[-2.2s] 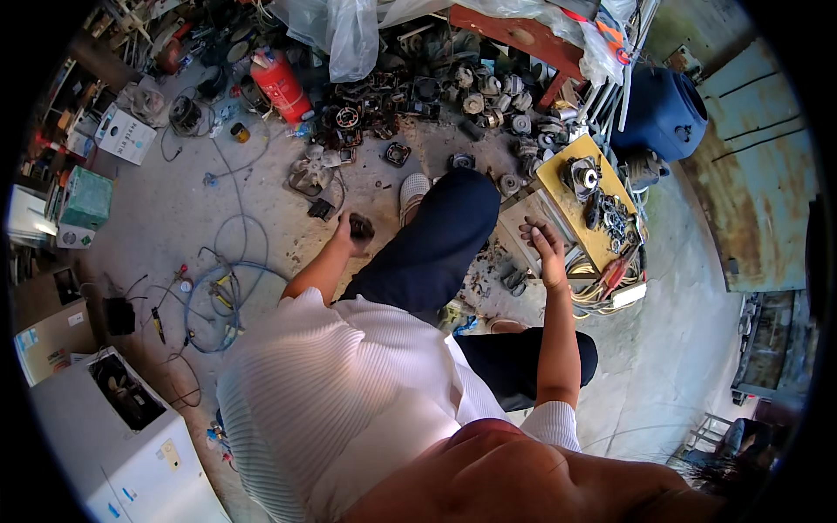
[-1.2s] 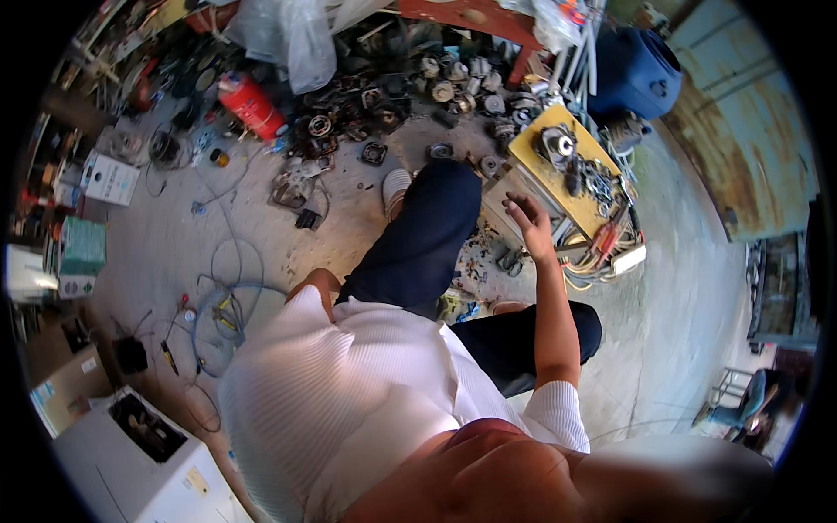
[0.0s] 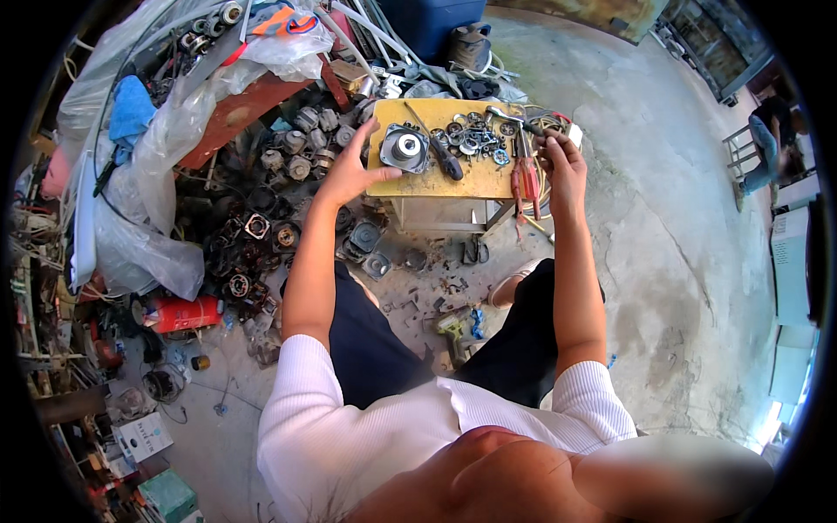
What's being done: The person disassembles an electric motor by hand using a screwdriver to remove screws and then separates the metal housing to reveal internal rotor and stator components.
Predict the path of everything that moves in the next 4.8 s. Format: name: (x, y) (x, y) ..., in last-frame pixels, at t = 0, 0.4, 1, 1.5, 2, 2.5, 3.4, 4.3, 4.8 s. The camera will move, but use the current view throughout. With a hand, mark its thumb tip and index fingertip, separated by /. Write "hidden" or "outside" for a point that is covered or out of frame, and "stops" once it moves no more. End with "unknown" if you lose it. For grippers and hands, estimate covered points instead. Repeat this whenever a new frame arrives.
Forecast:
finned gray metal motor housing: (404, 150) (409, 150) (401, 146) (439, 124) (390, 154) (421, 226) (440, 302) (456, 323) (462, 349)
cylindrical metal rotor with shaft: (408, 145) (414, 145) (417, 138) (413, 143) (407, 150) (441, 220) (459, 304) (473, 329) hidden
left hand: (400, 173)/(374, 119) (409, 177)/(396, 121) (404, 179)/(390, 121) (406, 134)/(390, 101) (422, 193)/(401, 115) (430, 257)/(439, 191) (445, 331)/(454, 282) (466, 346)/(474, 306) (457, 373)/(488, 347)
right hand: (550, 139)/(544, 130) (463, 153)/(466, 137) (412, 144)/(425, 130) (456, 126)/(439, 118) (410, 172)/(416, 138) (428, 230)/(421, 215) (450, 319)/(466, 304) (471, 343)/(480, 320) (466, 355)/(457, 368)

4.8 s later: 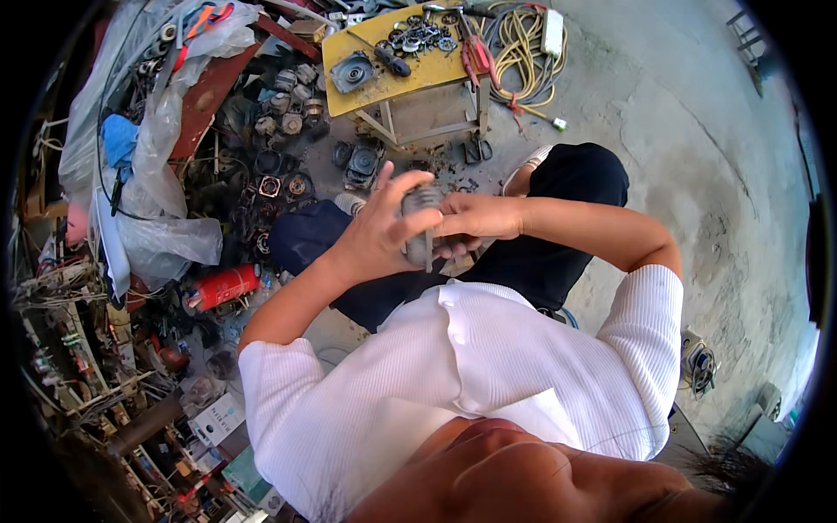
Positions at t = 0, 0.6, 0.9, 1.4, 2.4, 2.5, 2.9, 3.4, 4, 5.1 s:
finned gray metal motor housing: (420, 225) (436, 316) (402, 326) (393, 342) (442, 272) (451, 272) (482, 279) (467, 296) (449, 327) (461, 312)
cylindrical metal rotor with shaft: hidden hidden hidden (426, 339) hidden hidden hidden hidden hidden (490, 300)
left hand: (433, 257)/(440, 216) (433, 319)/(444, 355) (420, 345)/(416, 365) (419, 358)/(389, 348) (454, 326)/(446, 229) (466, 323)/(455, 228) (488, 322)/(492, 238) (470, 319)/(488, 257) (453, 322)/(455, 348) (468, 323)/(469, 273)
right hand: (426, 231)/(433, 252) (428, 334)/(431, 334) (403, 360)/(414, 346) (426, 358)/(433, 314) (459, 294)/(463, 263) (461, 290)/(459, 266) (489, 278)/(484, 290) (467, 292)/(470, 307) (465, 338)/(471, 309) (475, 327)/(474, 295)

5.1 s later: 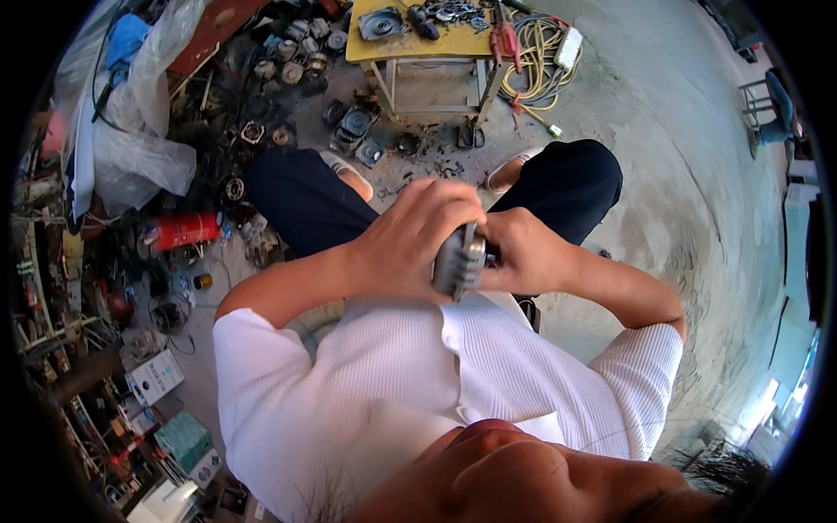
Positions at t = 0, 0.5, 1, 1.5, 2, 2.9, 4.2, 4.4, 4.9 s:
finned gray metal motor housing: (458, 261) (525, 70) (513, 71) (514, 76) (514, 75) (510, 75) (503, 76) (499, 76) (463, 104)
cylindrical metal rotor with shaft: (489, 255) hidden hidden hidden hidden hidden hidden hidden (483, 109)
left hand: (461, 277)/(482, 213) (442, 157)/(442, 160) (397, 172)/(389, 175) (395, 165)/(393, 167) (393, 168)/(392, 169) (409, 153)/(404, 157) (409, 159)/(397, 162) (447, 180)/(440, 182) (461, 155)/(455, 67)
right hand: (470, 282)/(472, 249) (520, 80)/(514, 88) (512, 76)/(506, 77) (517, 78)/(509, 83) (514, 77)/(508, 80) (509, 75)/(504, 81) (497, 83)/(491, 88) (494, 84)/(493, 90) (469, 123)/(476, 100)

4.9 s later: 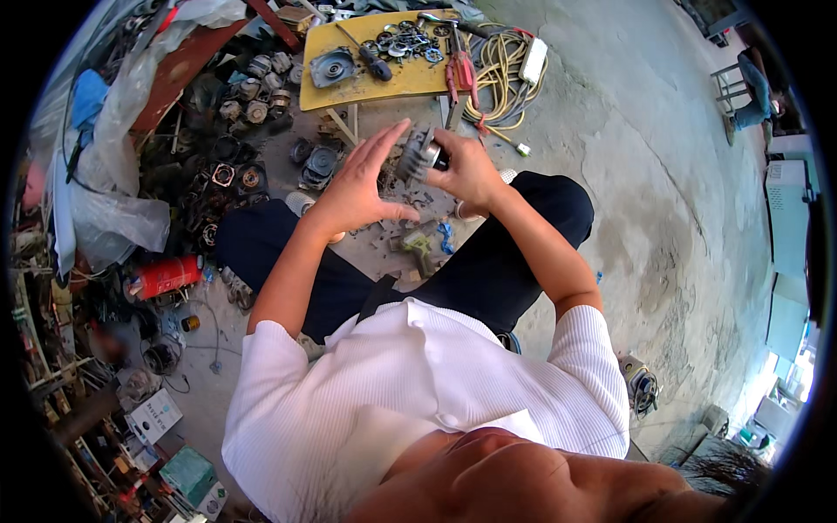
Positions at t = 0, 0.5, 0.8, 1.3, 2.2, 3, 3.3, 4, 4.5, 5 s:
finned gray metal motor housing: (416, 154) (364, 213) (358, 219) (344, 233) (353, 275) (353, 345) (356, 343) (352, 374) (340, 400) (335, 377)
cylindrical metal rotor with shaft: (437, 157) (387, 208) (379, 218) (366, 235) hidden hidden hidden hidden hidden (381, 364)
left hand: (416, 213)/(402, 121) (388, 272)/(374, 163) (381, 271)/(356, 170) (379, 289)/(351, 191) (378, 316)/(353, 236) (361, 353)/(350, 326) (364, 357)/(353, 328) (349, 358)/(339, 402) (345, 401)/(308, 415) (306, 351)/(253, 311)
right hand: (423, 175)/(429, 148) (394, 230)/(388, 191) (364, 239)/(369, 222) (365, 259)/(367, 216) (360, 292)/(363, 263) (364, 347)/(359, 316) (363, 346)/(347, 318) (379, 359)/(338, 330) (365, 394)/(340, 365) (385, 380)/(389, 335)

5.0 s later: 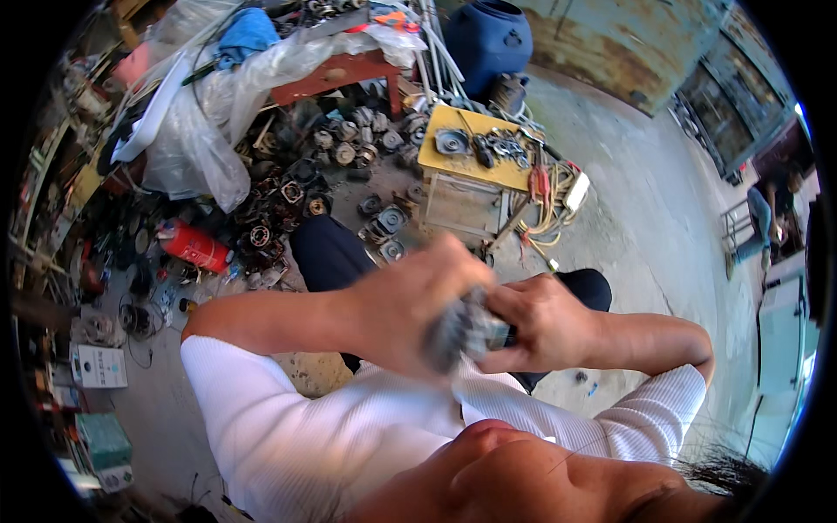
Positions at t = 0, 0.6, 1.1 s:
finned gray metal motor housing: (456, 333) (403, 172) (395, 118)
cylindrical metal rotor with shaft: (494, 332) (502, 212) (442, 67)
left hand: (427, 312)/(450, 235) (389, 139)/(418, 158) (365, 101)/(404, 104)
right hand: (497, 345)/(508, 309) (491, 222)/(496, 203) (436, 81)/(436, 62)

